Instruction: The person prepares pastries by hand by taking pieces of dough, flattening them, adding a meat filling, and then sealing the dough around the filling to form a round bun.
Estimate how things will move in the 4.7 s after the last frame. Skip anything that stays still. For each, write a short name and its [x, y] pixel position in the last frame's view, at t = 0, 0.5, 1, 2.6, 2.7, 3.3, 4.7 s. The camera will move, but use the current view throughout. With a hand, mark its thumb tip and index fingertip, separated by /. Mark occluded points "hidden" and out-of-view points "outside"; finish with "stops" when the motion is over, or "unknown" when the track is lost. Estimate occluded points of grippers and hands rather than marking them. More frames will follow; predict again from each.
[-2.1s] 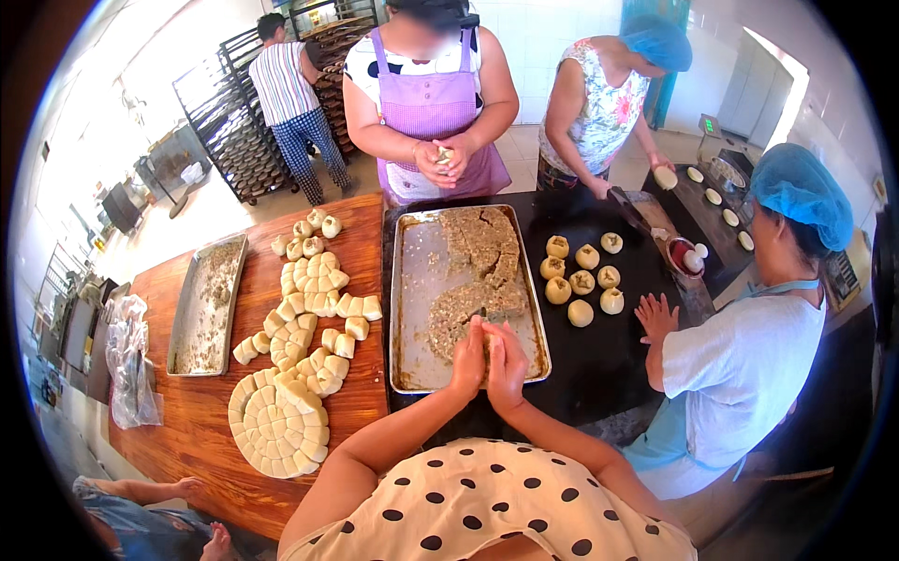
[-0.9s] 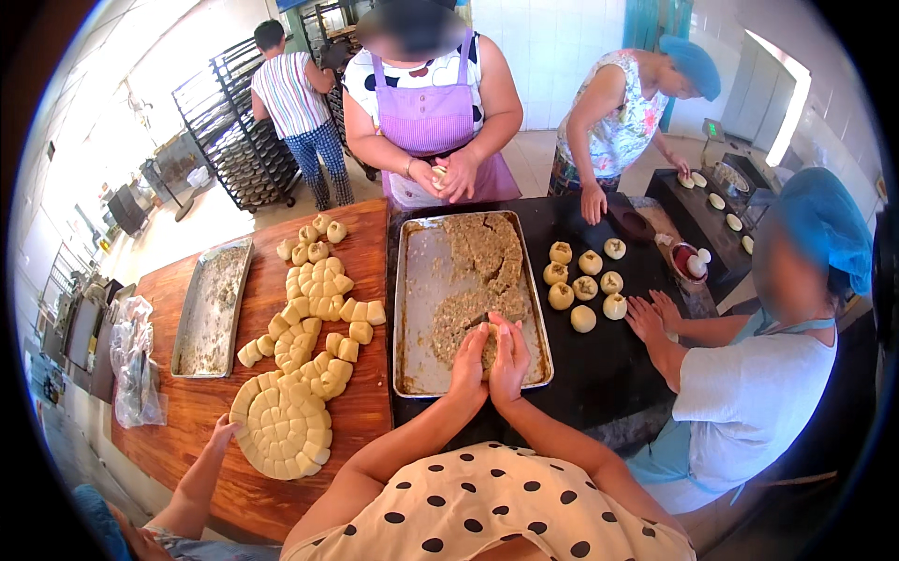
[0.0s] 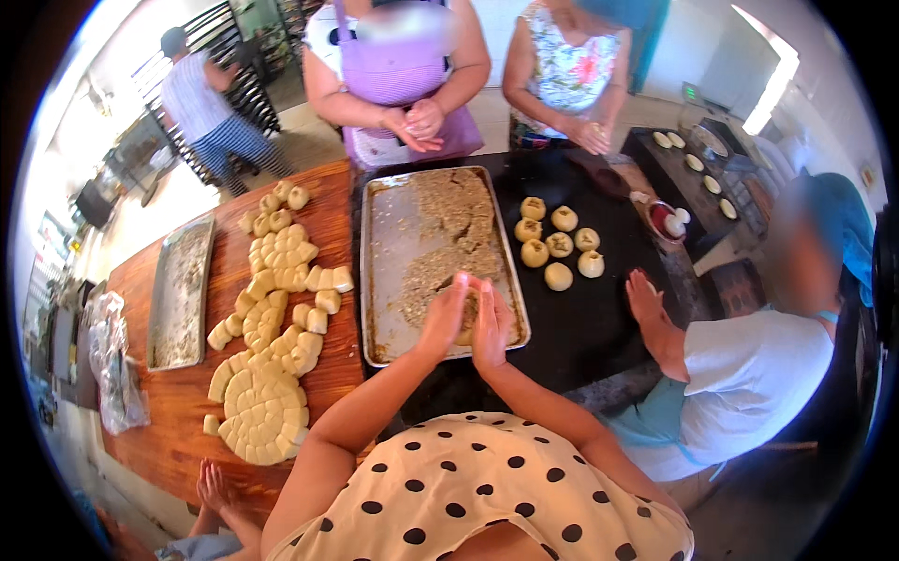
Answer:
filled dough bun: [468, 317] [451, 322] [486, 325] [482, 320] [480, 323] [492, 329] [489, 333]
left hand: [451, 276]/[471, 287] [446, 288]/[458, 286] [471, 299]/[486, 299] [486, 309]/[492, 298] [485, 311]/[492, 301] [503, 327]/[500, 296] [456, 278]/[508, 271]
right hand: [486, 287]/[468, 280] [474, 301]/[463, 280] [506, 308]/[484, 295] [461, 347]/[497, 280] [462, 352]/[496, 280] [469, 344]/[488, 293] [475, 330]/[483, 322]

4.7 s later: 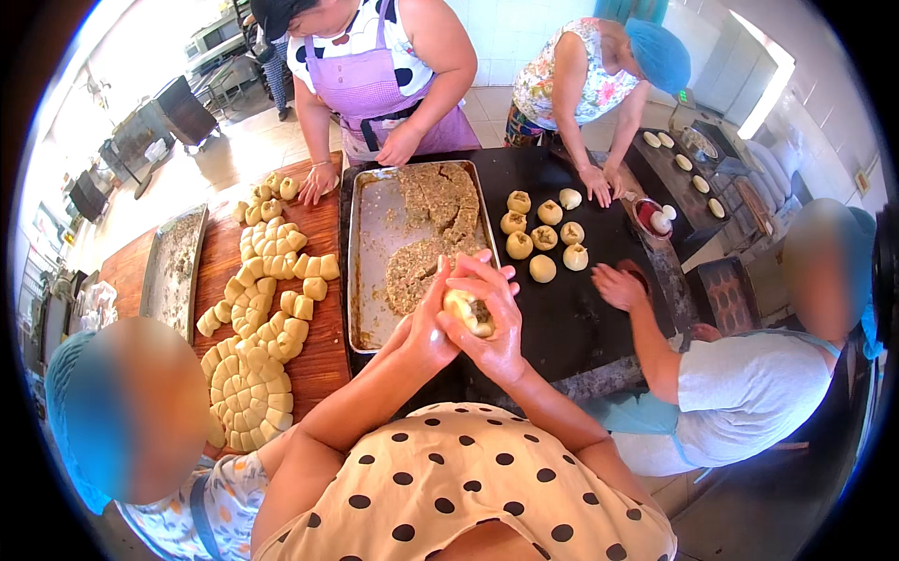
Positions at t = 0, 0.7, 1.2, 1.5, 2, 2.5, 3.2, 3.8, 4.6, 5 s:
filled dough bun: [469, 313] [473, 314] [470, 330] [482, 329] [493, 330] [480, 328] [499, 336] [532, 294] [565, 247] [565, 247]
left hand: [438, 259]/[490, 254] [457, 256]/[516, 268] [440, 282]/[485, 277] [477, 278]/[511, 284] [471, 282]/[510, 286] [474, 287]/[495, 298] [492, 288]/[512, 300] [430, 351]/[439, 354] [250, 444]/[255, 444] [260, 438]/[268, 439]
right hand: [455, 308]/[463, 300] [476, 304]/[493, 279] [473, 305]/[480, 308] [491, 307]/[498, 282] [491, 310]/[495, 302] [484, 306]/[497, 275] [520, 295]/[507, 290] [551, 268]/[555, 258] [285, 375]/[299, 357] [282, 379]/[300, 374]

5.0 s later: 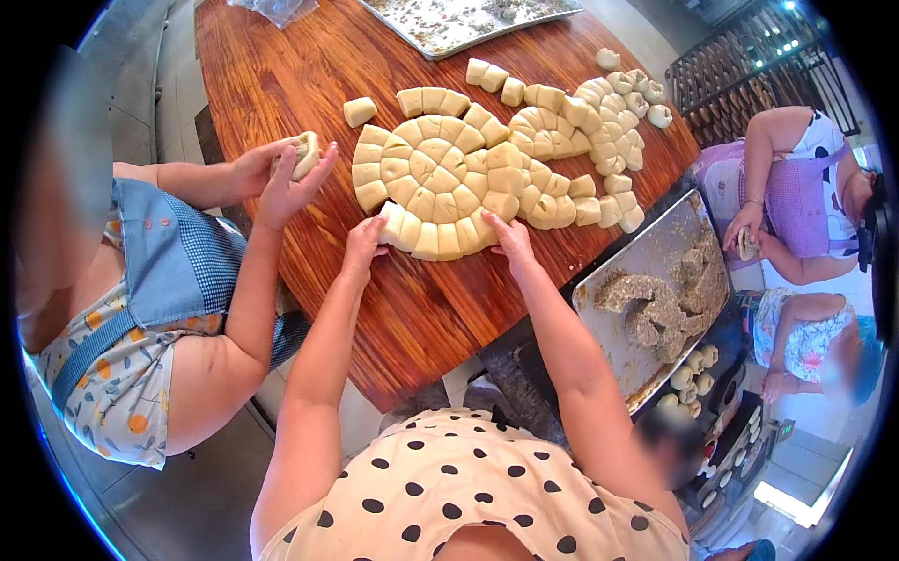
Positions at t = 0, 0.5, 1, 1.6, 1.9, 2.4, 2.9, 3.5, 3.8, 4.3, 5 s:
strip of cut dough pieces: [433, 241] [456, 266] [544, 368] [601, 399] stops
dough piece wrapper: [485, 229] [481, 222] [594, 335] [592, 442] [583, 442] [588, 441] [592, 441] [591, 438] [595, 445] [595, 440] [615, 438]
left hand: [388, 215]/[389, 221] [426, 230]/[446, 230] [531, 316]/[542, 328] [564, 348]/[558, 328] [600, 420]/[615, 414] [580, 429]/[589, 427] [579, 430]/[592, 425] [598, 432]/[609, 425] [601, 431]/[611, 424] [606, 422]/[610, 416] [622, 391]/[613, 404]
right hand: [485, 211]/[490, 219] [486, 198]/[499, 211] [596, 336]/[588, 333] [590, 445]/[600, 445] [612, 435]/[618, 439] [613, 419]/[629, 424] [611, 432]/[628, 435] [608, 425]/[626, 428] [612, 408]/[632, 410] [621, 432]/[633, 432] [619, 445]/[620, 443]

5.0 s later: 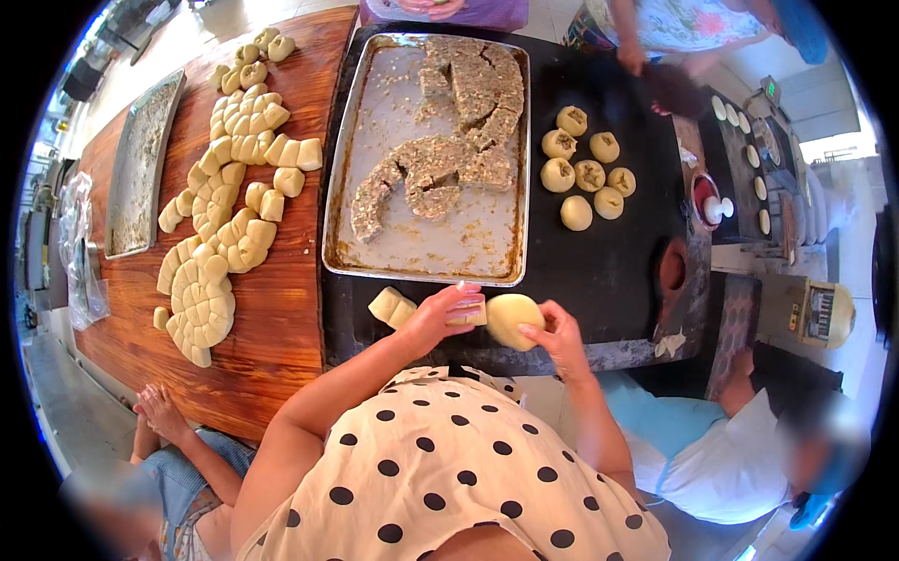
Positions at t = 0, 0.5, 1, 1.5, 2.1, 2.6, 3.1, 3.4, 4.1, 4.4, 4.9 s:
dough piece wrapper: [514, 321] [394, 297] [406, 278] [414, 257] [477, 241] [470, 259] [457, 265] [448, 264] [437, 255] [430, 251] [427, 246]
chunk of meat filling: [433, 203] [433, 203] [453, 228] [424, 252] [482, 244] [474, 263] [463, 270] [450, 263] [439, 259] [428, 252] [423, 253]
left hand: [458, 281]/[478, 293] [386, 273]/[399, 275] [398, 259]/[413, 262] [398, 233]/[418, 233] [463, 221]/[481, 222] [464, 238]/[474, 224] [451, 237]/[465, 227] [429, 221]/[460, 231] [425, 219]/[447, 220] [405, 199]/[446, 216] [388, 197]/[419, 211]
right hand: [521, 327]/[527, 320] [452, 217]/[440, 181] [454, 250]/[458, 208] [422, 272]/[430, 227] [519, 223]/[494, 209] [508, 235]/[482, 217] [494, 235]/[478, 218] [465, 233]/[456, 227] [462, 236]/[464, 219] [473, 224]/[457, 205] [429, 240]/[428, 227]

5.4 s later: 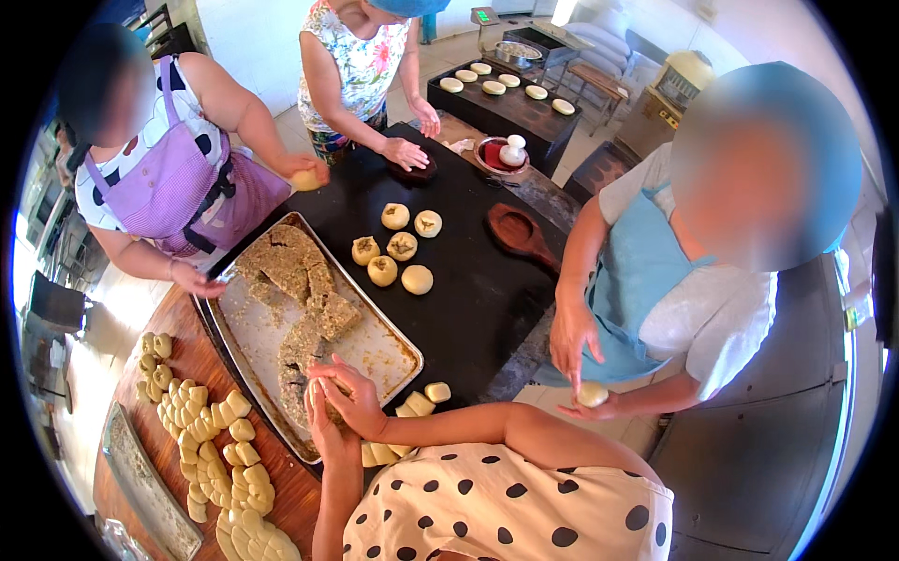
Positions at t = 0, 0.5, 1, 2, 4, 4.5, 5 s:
dough piece wrapper: [326, 403] [332, 414] [335, 410] [357, 417] [404, 374] [396, 378] [402, 369]
chunk of meat filling: [334, 412] [332, 415] hidden hidden [403, 368] [398, 378] [404, 366]
left hand: [304, 394]/[314, 377] [300, 394]/[313, 377] [298, 389]/[325, 381] [310, 383]/[341, 378] [416, 369]/[399, 352] [384, 371]/[387, 359] [373, 363]/[384, 349]
right hand: [323, 381]/[315, 373] [326, 387]/[315, 381] [325, 389]/[323, 389] [338, 393]/[325, 381] [412, 341]/[390, 351] [400, 358]/[385, 355] [413, 345]/[396, 337]

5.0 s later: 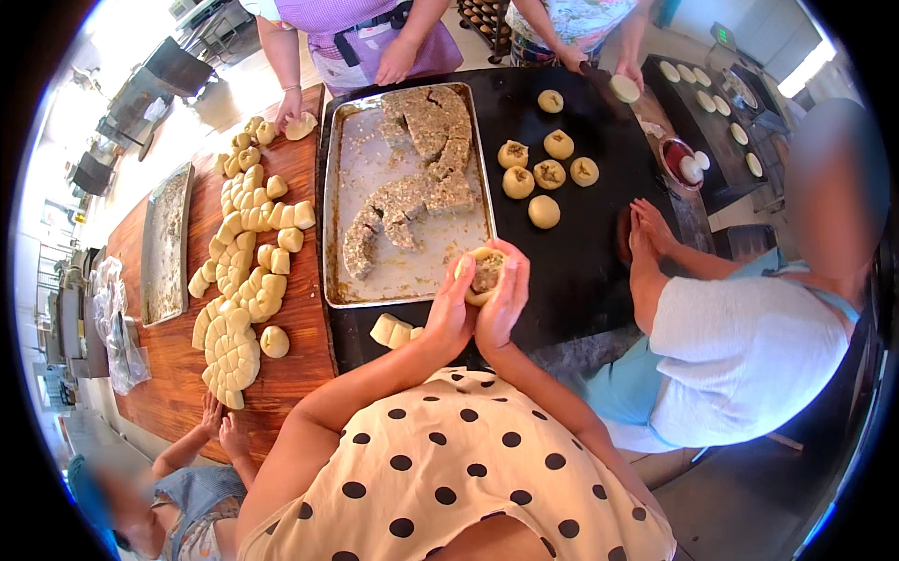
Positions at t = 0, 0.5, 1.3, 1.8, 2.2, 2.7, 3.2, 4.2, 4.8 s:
dough piece wrapper: [482, 275] [484, 288] [475, 318] [483, 321] [499, 323] [475, 325] [460, 335] [474, 331] [485, 323]
chunk of meat filling: [486, 273] [487, 287] [480, 317] [484, 320] [500, 320] [482, 327] [470, 335] [487, 330] [501, 322]
left hand: [460, 251]/[478, 246] [474, 278]/[491, 262] [476, 315]/[482, 282] [486, 315]/[487, 281] [480, 301]/[485, 291] [439, 304]/[472, 242] [426, 263]/[491, 258] [436, 272]/[483, 275] [446, 274]/[485, 275]
right hand: [510, 261]/[498, 243] [455, 313]/[508, 256] [451, 342]/[492, 268] [458, 338]/[482, 280] [469, 325]/[485, 282] [450, 341]/[485, 263] [442, 331]/[450, 320] [452, 322]/[466, 320] [468, 310]/[482, 296]

